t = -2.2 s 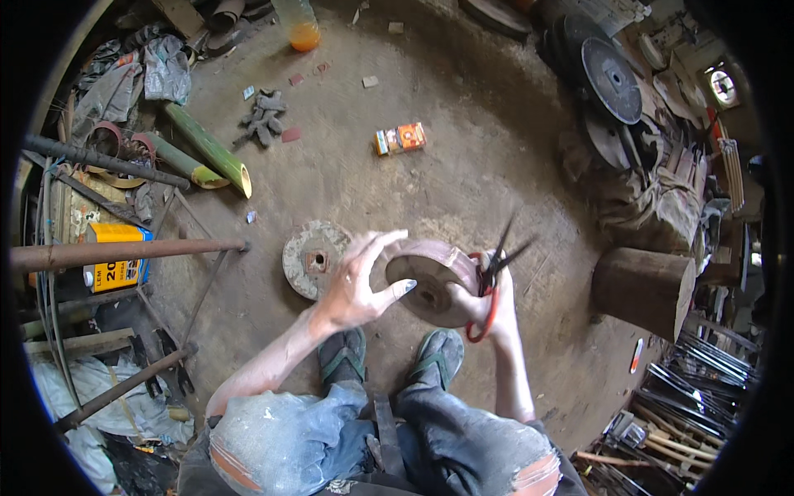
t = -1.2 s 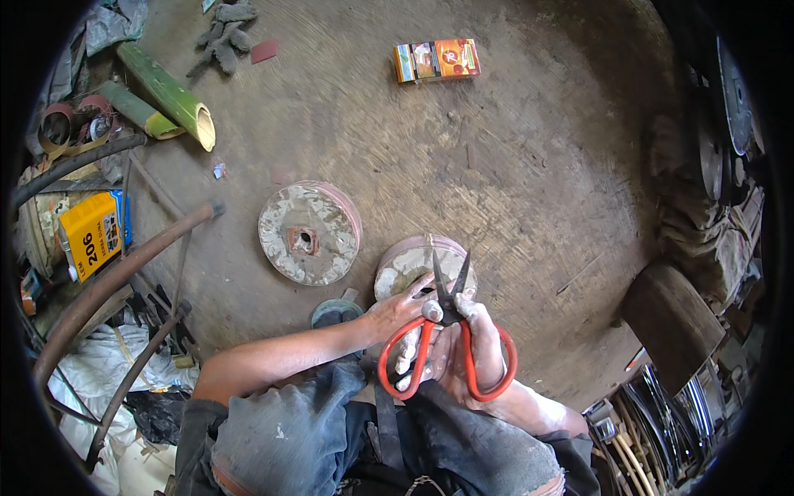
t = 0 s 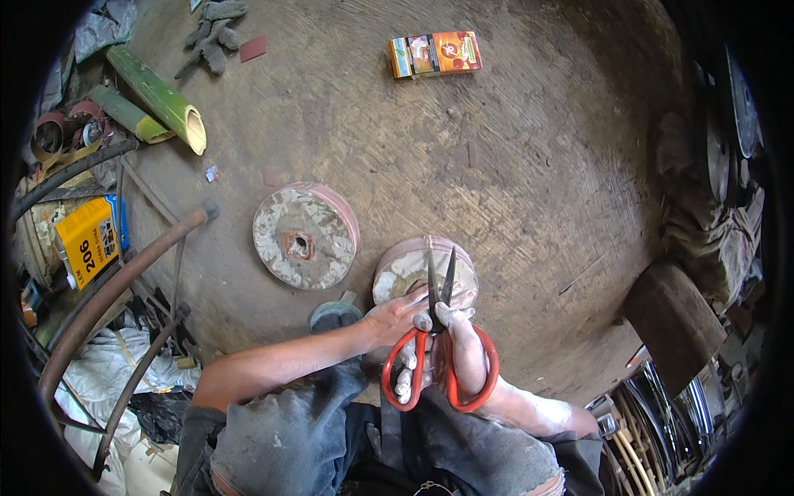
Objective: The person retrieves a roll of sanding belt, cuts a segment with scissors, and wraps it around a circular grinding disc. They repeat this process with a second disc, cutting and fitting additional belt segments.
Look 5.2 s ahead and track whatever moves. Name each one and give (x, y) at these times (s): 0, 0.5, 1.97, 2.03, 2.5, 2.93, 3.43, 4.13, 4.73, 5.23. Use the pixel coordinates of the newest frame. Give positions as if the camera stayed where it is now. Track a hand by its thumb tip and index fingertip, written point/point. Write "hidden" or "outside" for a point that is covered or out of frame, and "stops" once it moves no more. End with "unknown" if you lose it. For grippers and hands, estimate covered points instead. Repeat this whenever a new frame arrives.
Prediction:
pale grinding disc: (422, 279) (418, 279) (521, 246) (502, 194) (376, 307) (450, 342) (448, 353) (444, 321) (274, 362) (398, 387)
red-handled scissors: (439, 326) (463, 294) (483, 427) (500, 411) (478, 274) (487, 283) stops
worn sanding belt strip: (422, 243) (418, 245) (540, 235) (521, 163) hidden hidden hidden (453, 322) (468, 369) (351, 426)
left hand: (413, 307)/(435, 300) (419, 313)/(438, 315) (457, 275)/(451, 189) (447, 226)/(427, 140) (364, 297)/(402, 205) (451, 336)/(469, 298) (460, 351)/(477, 306) (430, 342)/(460, 319) (268, 361)/(230, 311) (377, 397)/(393, 364)
right hand: (443, 304)/(413, 325) (444, 267)/(428, 285) (481, 415)/(463, 440) (520, 381)/(497, 409) (496, 267)/(507, 238) (512, 318)/(494, 287) (558, 273)/(542, 263) (503, 309)/(502, 322) (550, 380)/(524, 385) (428, 414)/(468, 340)

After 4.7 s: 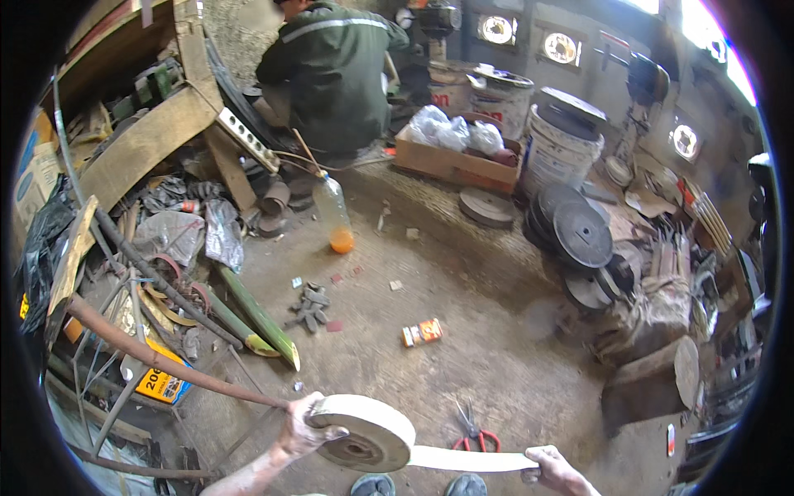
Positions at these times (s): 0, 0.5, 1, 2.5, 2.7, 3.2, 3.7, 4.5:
pale grinding disc: (360, 434) (427, 443) (422, 471) (399, 457) (349, 466) (375, 400) (392, 403) (415, 414)
worn sanding belt strip: (469, 460) (380, 468) hidden outside (407, 474) (517, 375) (421, 380) (419, 387)
left hand: (360, 427)/(345, 406) (415, 445)/(420, 412) (413, 482)/(432, 440) (368, 468)/(379, 441) (313, 453)/(322, 432) (345, 356)/(353, 346) (371, 382)/(376, 365) (407, 401)/(411, 377)
right hand: (524, 443)/(513, 460) (446, 463)/(455, 422) (415, 493)/(415, 456) (365, 485)/(356, 468) (511, 482)/(502, 488) (550, 397)/(538, 393) (436, 406)/(447, 375) (411, 422)/(426, 394)

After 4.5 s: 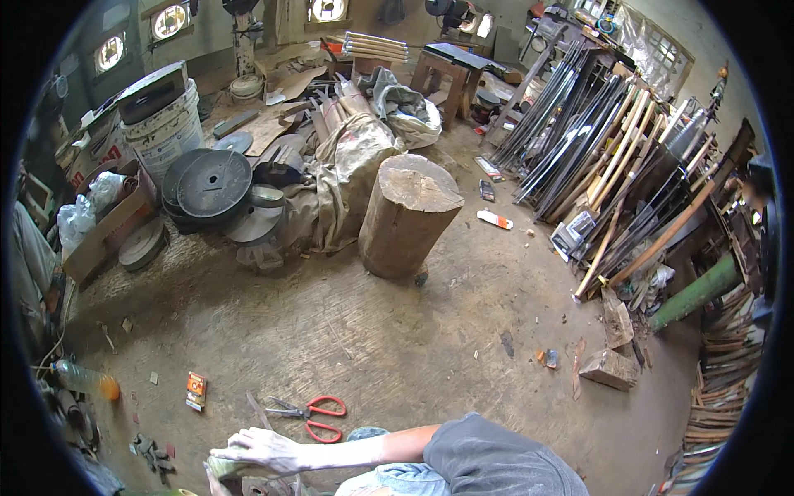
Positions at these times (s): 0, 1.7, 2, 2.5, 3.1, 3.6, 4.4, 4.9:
pale grinding disc: (233, 469) (278, 495) (282, 493) (208, 450) (208, 465) stops
worn sanding belt strip: (259, 413) (272, 404) (276, 395) (309, 436) (309, 436) hidden hidden hidden
dark grinding disc with brown rim: hidden hidden hidden hidden hidden (96, 176) (96, 176) (70, 152)
left hand: (231, 459)/(216, 438) (244, 482)/(248, 462) (251, 475)/(252, 457) (184, 454)/(190, 448) (147, 361)/(126, 357) (105, 207)/(85, 202) (89, 199)/(86, 179) (45, 176)/(45, 174)
right hand: (246, 472)/(221, 449) (251, 465)/(269, 460) (248, 473)/(256, 457) (266, 359)/(265, 361) (213, 296)/(201, 275) (226, 310)/(214, 291) (227, 315)/(216, 298) (231, 321)/(219, 304)

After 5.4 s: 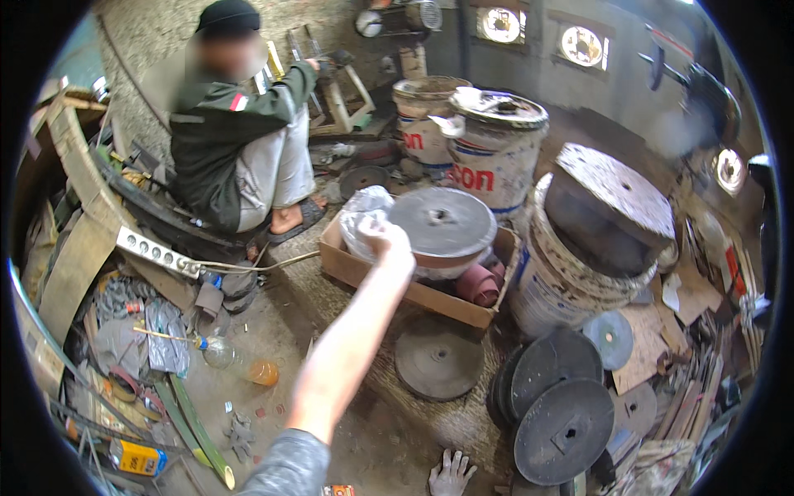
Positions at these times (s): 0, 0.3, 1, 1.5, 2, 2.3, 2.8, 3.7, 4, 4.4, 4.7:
dark grinding disc with brown rim: (440, 226) (427, 222) (427, 222) (427, 222) (427, 222) (427, 222) (427, 222) (436, 200) (448, 220) (357, 85) (328, 104)
translucent plastic bag: (363, 217) (363, 217) (381, 227) (399, 234) (353, 240) (328, 261) (343, 248) stops
filled white plastic bag: (444, 269) (444, 269) (444, 269) (444, 269) (444, 269) (444, 269) (444, 269) (444, 269) (472, 251) (407, 117) (380, 98)
left hand: (376, 219)/(371, 216) (375, 221)/(362, 208) (446, 252)/(409, 222) (478, 246)/(445, 214) (376, 248)/(374, 243) (306, 297)/(307, 294) (393, 246)/(394, 211) (429, 221)/(440, 197) (443, 250)/(446, 246) (339, 96)/(328, 100) (315, 82)/(301, 71)

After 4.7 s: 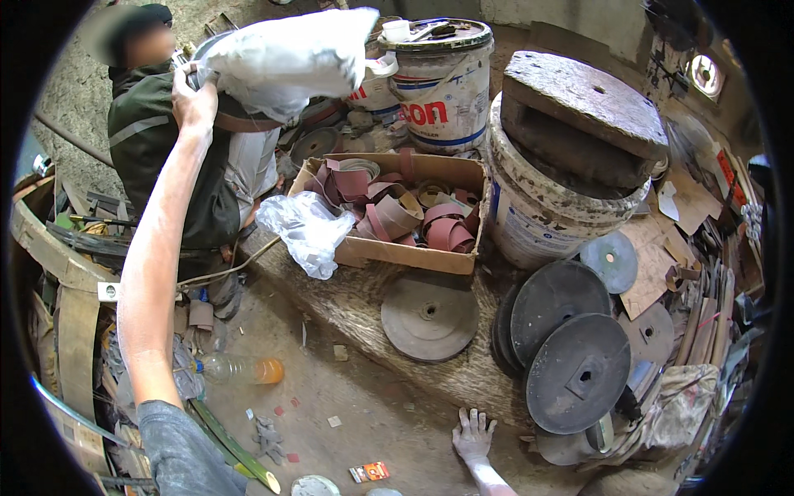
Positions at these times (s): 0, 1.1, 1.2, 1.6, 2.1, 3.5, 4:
dark grinding disc with brown rim: (233, 87) (440, 165) (440, 165) (440, 165) (440, 165) hidden hidden
filled white plastic bag: (292, 60) (446, 205) (446, 205) (446, 205) (446, 205) hidden hidden
roll of red sanding belt: (344, 182) (344, 182) (344, 182) (326, 178) (328, 173) (313, 480) outside
left hand: (216, 70)/(199, 65) (352, 176)/(347, 173) (344, 177)/(335, 179) (356, 188)/(325, 195) (297, 176)/(305, 169) (325, 489)/(335, 484) outside/(432, 481)
right hand: (457, 429)/(460, 411) (459, 431)/(464, 413) (458, 431)/(464, 415) (452, 436)/(460, 417) (455, 432)/(461, 414) (471, 409)/(474, 391) (470, 409)/(473, 393)

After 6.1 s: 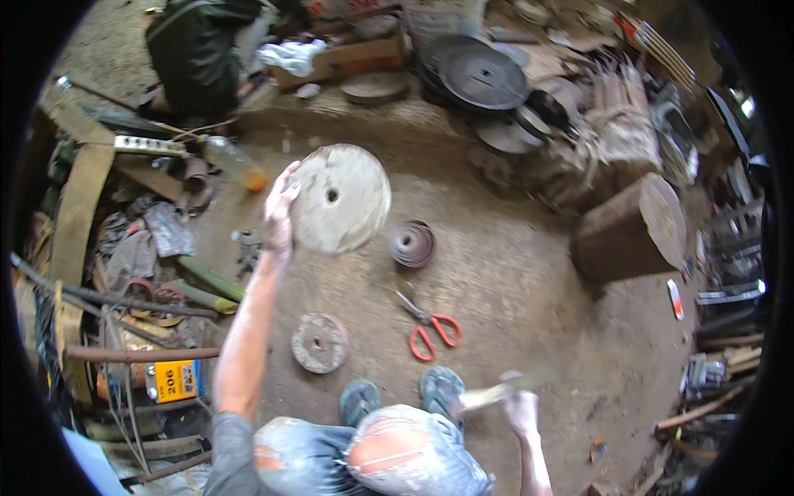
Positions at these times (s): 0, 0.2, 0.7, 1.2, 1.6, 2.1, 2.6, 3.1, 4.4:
pale grinding disc: (337, 198) (347, 297) (392, 292) (365, 336) (375, 347) (392, 345) (337, 258) stops
mottled grinding disc with pink rim: (320, 342) (320, 342) (320, 342) (320, 342) (320, 342) (320, 342) (341, 341) (329, 309) (390, 346)
red-handled scissors: (427, 324) (427, 324) (427, 324) hidden hidden hidden hidden (435, 321) (411, 336)
worn sanding belt strip: (494, 393) (480, 389) (490, 324) stops
left hand: (294, 190)/(301, 168) (328, 292)/(327, 262) (389, 328)/(360, 282) (358, 316)/(360, 305) (359, 308)/(357, 303) (262, 220)/(283, 227) (348, 353)/(315, 335) (311, 312)/(299, 300) (382, 321)/(385, 312)
right hand: (509, 389)/(509, 379) (519, 388)/(520, 367) (383, 334)/(405, 281) (363, 335)/(375, 306) (375, 326)/(376, 305) (383, 329)/(384, 307) (400, 314)/(408, 288) (438, 338)/(448, 305) (426, 315)/(406, 339)

